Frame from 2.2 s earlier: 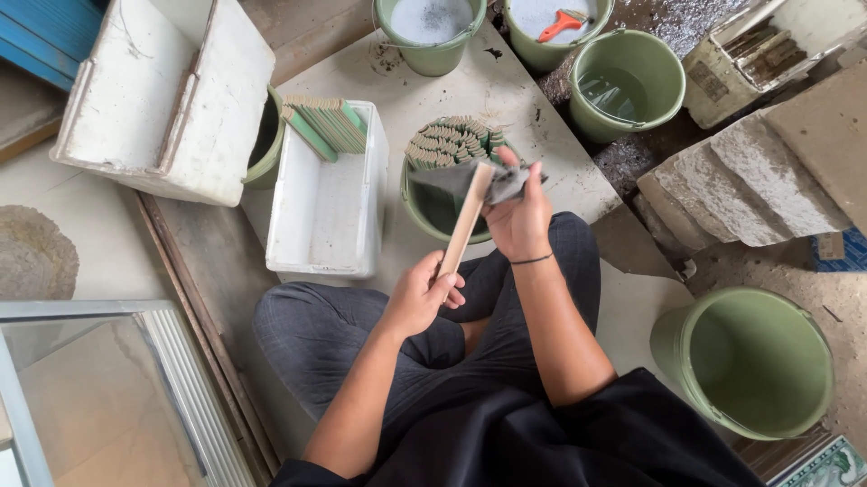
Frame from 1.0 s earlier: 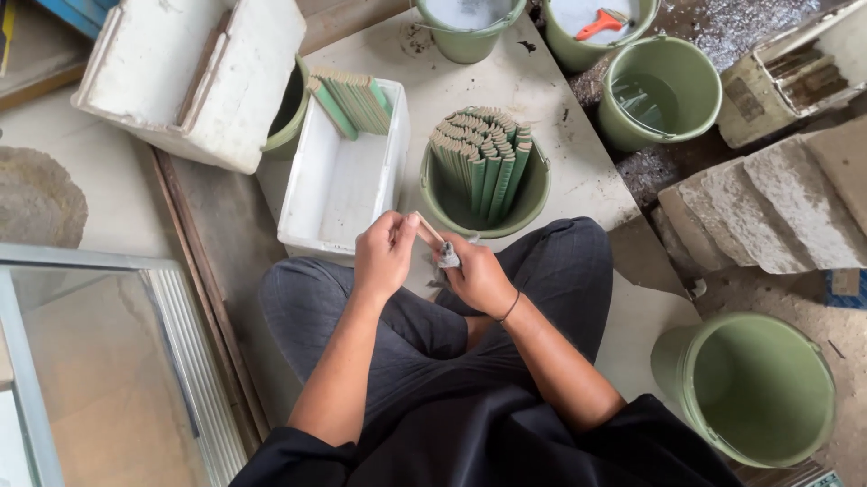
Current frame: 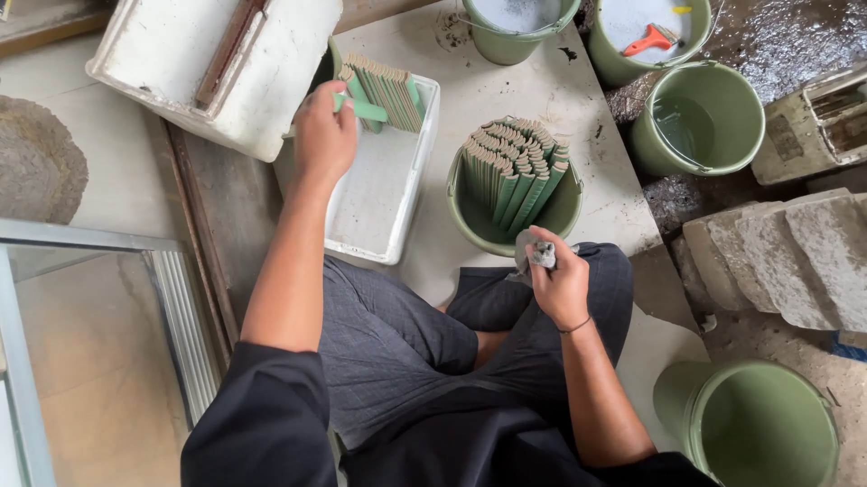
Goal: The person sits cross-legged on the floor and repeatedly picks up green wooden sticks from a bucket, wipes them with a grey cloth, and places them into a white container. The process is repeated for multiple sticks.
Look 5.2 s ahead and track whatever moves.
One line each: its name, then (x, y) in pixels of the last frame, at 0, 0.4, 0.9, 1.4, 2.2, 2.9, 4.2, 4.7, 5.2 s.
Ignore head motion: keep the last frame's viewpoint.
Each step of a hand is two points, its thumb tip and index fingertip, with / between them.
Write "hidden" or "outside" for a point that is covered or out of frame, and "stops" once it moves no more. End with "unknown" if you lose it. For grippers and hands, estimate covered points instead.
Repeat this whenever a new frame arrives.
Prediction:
grey cloth: (534, 253) (525, 250) (515, 249) (540, 261) (564, 279) (511, 266) (532, 213) (538, 215) (501, 237)
green wooden stick: hidden hidden hidden hidden (503, 227) (491, 248) (507, 266) (494, 259) (507, 264)
left hand: (345, 102)/(344, 87) (367, 105)/(365, 93) (374, 99)/(354, 80) (512, 217)/(521, 181) (504, 231)/(502, 221) (484, 243)/(481, 240) (496, 310)/(483, 312) (479, 299)/(479, 310) (499, 300)/(484, 301)
right hand: (530, 250)/(531, 231) (522, 248)/(522, 232) (512, 247)/(510, 231) (546, 252)/(546, 234) (572, 263)/(566, 246) (550, 245)/(522, 232) (521, 195)/(518, 190) (575, 188)/(546, 182) (552, 193)/(524, 196)

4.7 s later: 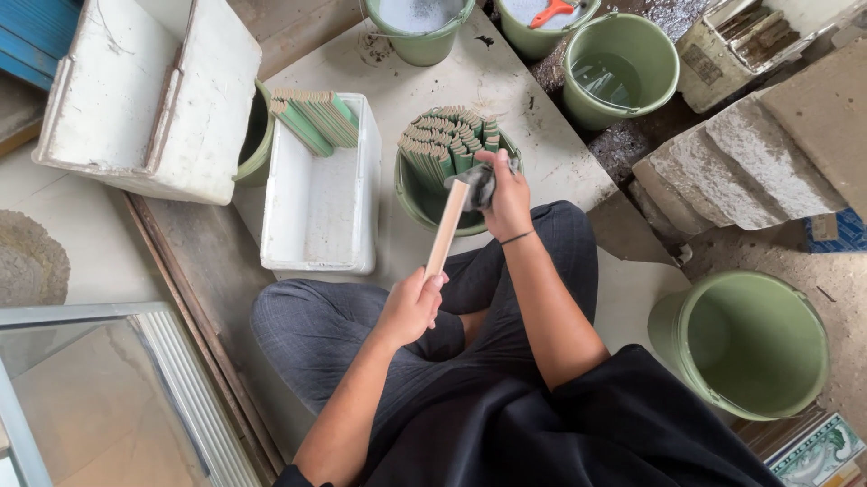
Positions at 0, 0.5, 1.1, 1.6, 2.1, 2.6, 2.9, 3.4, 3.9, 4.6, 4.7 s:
grey cloth: (477, 185) (447, 213) (434, 236) (492, 190) (456, 200) (431, 252) (439, 251) (455, 203) (457, 216) (442, 297) (456, 276)
green wooden stick: (446, 235) (460, 238) (423, 216) (422, 226) (488, 204) (418, 228) (384, 221) (442, 237) (432, 233) (381, 227) (391, 216)
left hand: (440, 275)/(445, 287) (462, 273)/(451, 279) (413, 198)/(432, 210) (373, 228)/(387, 216) (466, 271)/(458, 252) (395, 196)/(419, 234) (340, 190)/(354, 173) (450, 243)/(432, 192) (439, 237)/(436, 199) (348, 194)/(371, 174) (369, 190)/(373, 167)
right hand: (501, 152)/(476, 154) (480, 161)/(458, 171) (412, 245)/(418, 237) (473, 181)/(471, 197) (503, 163)/(483, 158) (419, 257)/(417, 253) (419, 260)/(423, 259) (449, 224)/(455, 183) (496, 199)/(465, 181) (430, 255)/(427, 263) (446, 240)/(447, 256)

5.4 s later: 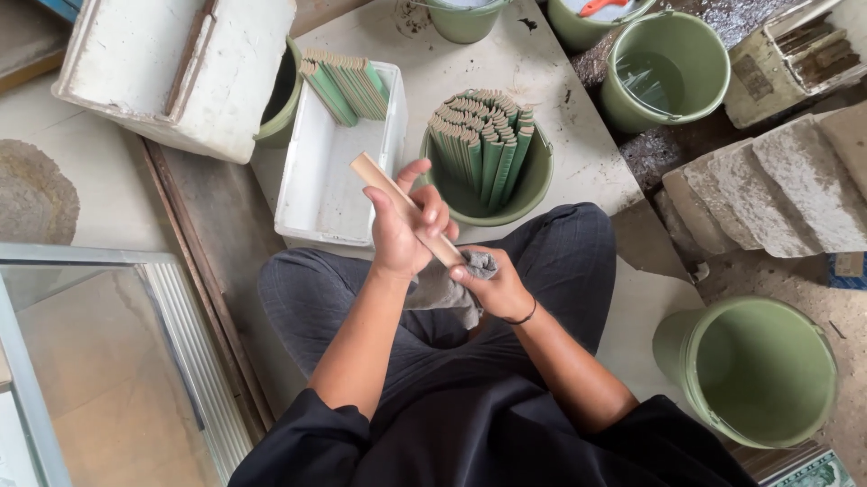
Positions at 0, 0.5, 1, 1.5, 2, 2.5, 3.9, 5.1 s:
grey cloth: (452, 281) (478, 265) (502, 236) (493, 226) (491, 218) (502, 224) (469, 199) (507, 166)
green wooden stick: (409, 212) (425, 215) (310, 125) (342, 99) (337, 95) hidden hidden hidden
green wooden stick: hidden hidden hidden hidden hidden hidden (485, 186) (481, 224)
left hand: (361, 190)/(427, 161) (372, 179)/(358, 143) (274, 106)/(253, 74) (324, 105)/(338, 94) (343, 85)/(324, 78) (465, 172)/(481, 137) (465, 234)/(466, 256) (458, 273)/(456, 293)
right hand: (451, 272)/(448, 265) (470, 245)/(470, 235) (490, 231)/(489, 219) (488, 228)/(486, 219) (484, 225)/(481, 216) (490, 227)/(487, 215) (473, 199)/(510, 169) (511, 138)/(494, 161)

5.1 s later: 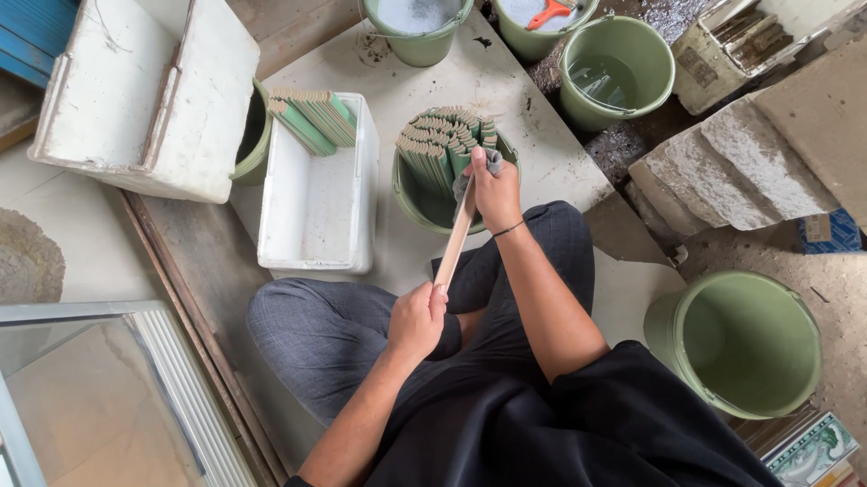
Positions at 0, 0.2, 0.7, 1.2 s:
grey cloth: (475, 176) (452, 196) (442, 222) (434, 265)
green wooden stick: (458, 234) (448, 215) (448, 181) (377, 193)
left hand: (441, 284)/(442, 304) (436, 269)/(439, 287) (439, 246)/(432, 274) (363, 176)/(389, 180)
right hand: (475, 150)/(463, 173) (488, 164)/(462, 159) (434, 208)/(430, 202) (421, 248)/(418, 244)

